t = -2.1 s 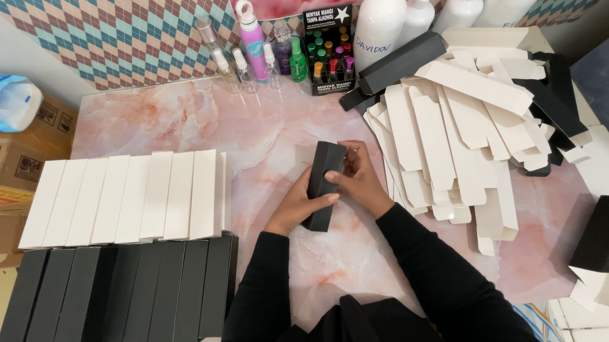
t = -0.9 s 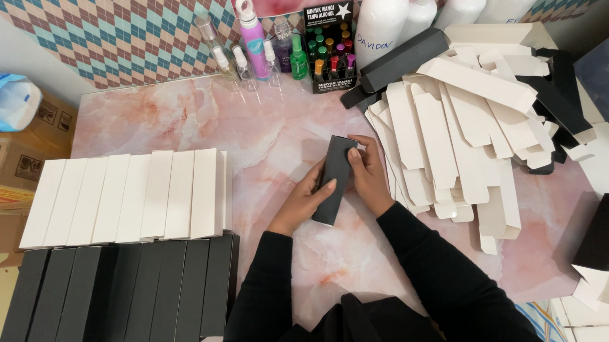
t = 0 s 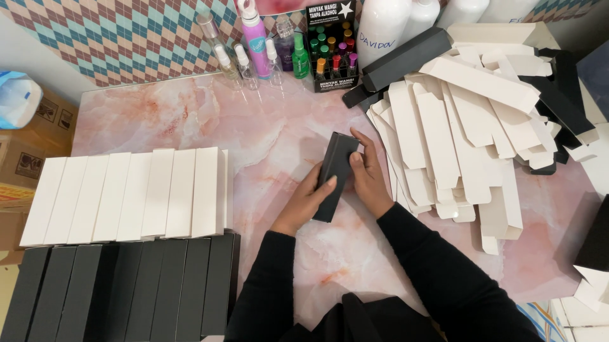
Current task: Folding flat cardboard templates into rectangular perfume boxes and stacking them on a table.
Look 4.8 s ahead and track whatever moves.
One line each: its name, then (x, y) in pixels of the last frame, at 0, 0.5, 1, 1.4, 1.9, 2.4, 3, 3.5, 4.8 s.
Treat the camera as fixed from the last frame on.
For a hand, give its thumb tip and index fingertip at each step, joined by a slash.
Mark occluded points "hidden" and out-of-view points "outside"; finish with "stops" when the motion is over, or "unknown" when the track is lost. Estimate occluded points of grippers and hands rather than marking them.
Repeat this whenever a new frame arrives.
folded black perfume box: (335, 177) (336, 175) (327, 172) (329, 179) (329, 171) (331, 178) (347, 156) (329, 159) (82, 327)
left hand: (339, 177)/(337, 156) (346, 201)/(332, 154) (319, 163)/(325, 157) (342, 193)/(333, 155) (328, 168)/(327, 160) (336, 190)/(338, 177) (335, 187)/(330, 156) (318, 173)/(302, 155) outside
right hand: (357, 154)/(354, 132) (335, 168)/(361, 123) (335, 167)/(349, 130) (334, 169)/(349, 128) (340, 158)/(343, 132) (334, 166)/(348, 127) (369, 140)/(377, 131) (350, 149)/(361, 133) (102, 293)/(100, 253)

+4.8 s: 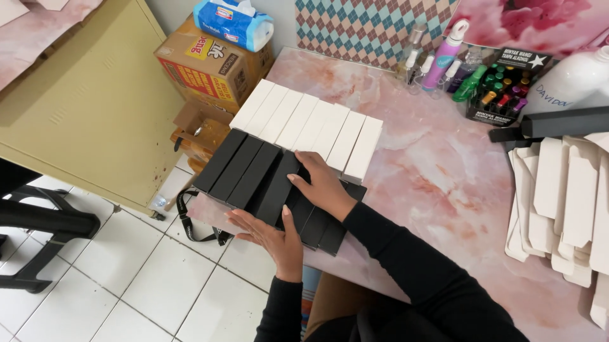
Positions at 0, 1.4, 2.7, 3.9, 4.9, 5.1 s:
left hand: (281, 212)/(243, 203) (435, 239)/(441, 213) (525, 287)/(538, 265) outside outside outside
right hand: (290, 175)/(296, 150) (382, 226)/(379, 196) (467, 270)/(463, 243) outside outside outside

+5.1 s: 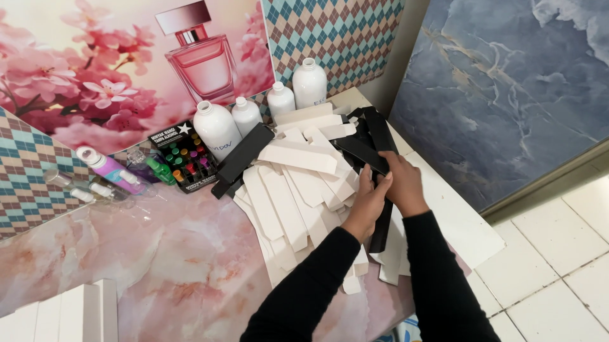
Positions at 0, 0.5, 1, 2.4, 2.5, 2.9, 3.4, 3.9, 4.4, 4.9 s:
flat black box template with white flaps: (364, 154) (306, 244) outside (199, 327) (198, 327) (194, 330) (201, 327) (195, 328) (188, 327) (187, 318)
left hand: (393, 172)/(367, 165) (309, 247)/(301, 229) (207, 339)/(211, 319) (192, 318)/(182, 295) (192, 317)/(182, 294) (193, 317)/(179, 295) (177, 324)/(163, 296) (178, 323)/(164, 296) (176, 335)/(157, 312) (179, 328)/(162, 304)
right hand: (381, 176)/(382, 152) (340, 297)/(338, 270) outside/(211, 314) (206, 307)/(204, 296) (212, 322)/(209, 311) outside (197, 297)/(187, 293) outside (209, 339)/(206, 314) (189, 339)/(186, 316)

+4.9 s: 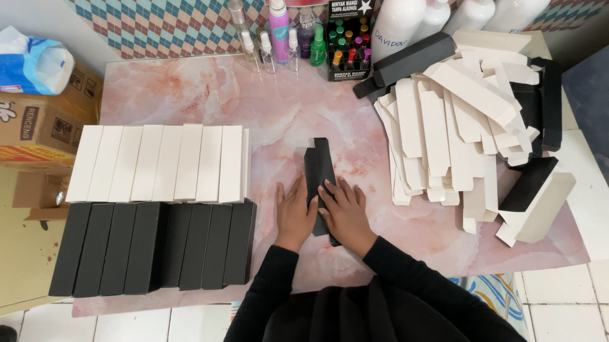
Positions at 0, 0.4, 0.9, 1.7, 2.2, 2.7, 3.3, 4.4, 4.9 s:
left hand: (316, 196)/(306, 171) (327, 203)/(313, 173) (340, 217)/(314, 173) (332, 201)/(316, 172) (331, 197)/(318, 173) (325, 197)/(306, 169) (320, 194)/(316, 174) (324, 195)/(318, 173) (319, 195)/(310, 173)
right hand: (320, 209)/(319, 190) (322, 185)/(314, 172) (329, 189)/(340, 177) (331, 166)/(340, 168) (343, 231)/(356, 234) (329, 216)/(339, 186) (324, 214)/(322, 210) (340, 226)/(350, 228) (315, 165)/(324, 165)

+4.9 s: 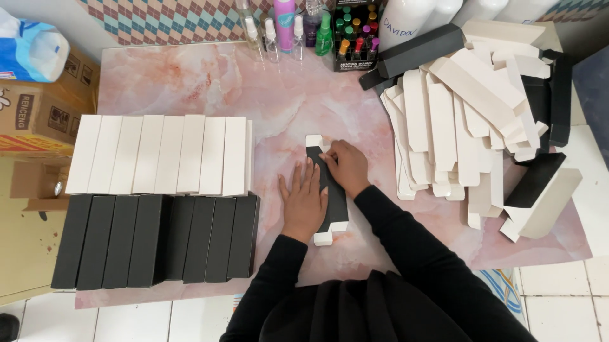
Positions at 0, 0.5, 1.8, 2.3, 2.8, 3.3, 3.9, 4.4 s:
flat black box template with white flaps: (326, 190) (325, 188) (343, 185) (342, 185) (331, 198) stops
left hand: (325, 188)/(317, 165) (321, 184)/(316, 163) (339, 211)/(334, 181) (332, 199)/(336, 194) (332, 194)/(328, 175) (334, 196)/(333, 176) (335, 193)/(332, 174) (330, 196)/(323, 174)
right hand: (321, 157)/(330, 157) (327, 200)/(337, 203) (334, 208)/(335, 193) (339, 201)/(342, 173) (330, 203)/(329, 201) (342, 157)/(350, 159) (347, 235)/(355, 236) (342, 221)/(338, 190)

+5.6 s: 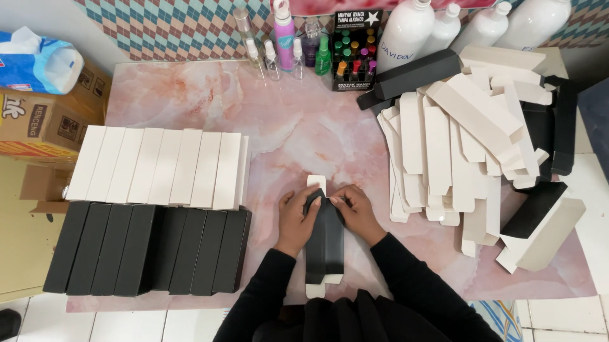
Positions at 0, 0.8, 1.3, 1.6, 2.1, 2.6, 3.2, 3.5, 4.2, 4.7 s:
flat black box template with white flaps: (324, 237) (327, 239) (327, 239) (328, 238) (325, 240) (325, 238) (326, 233) (317, 227) (318, 192) (325, 207)
left hand: (319, 198)/(318, 182) (319, 202)/(319, 191) (321, 201)/(319, 201) (325, 200)/(324, 206) (324, 204)/(323, 199) (324, 201)/(324, 196) (316, 199)/(316, 199) (300, 193)/(306, 188) (286, 198)/(292, 175) (319, 205)/(300, 175)
right hand: (331, 197)/(331, 199) (330, 197)/(332, 199) (328, 198)/(331, 192) (336, 194)/(335, 199) (331, 197)/(332, 201) (332, 195)/(333, 199) (332, 197)/(336, 179) (323, 212)/(333, 208) (340, 202)/(332, 204) (334, 201)/(339, 176)

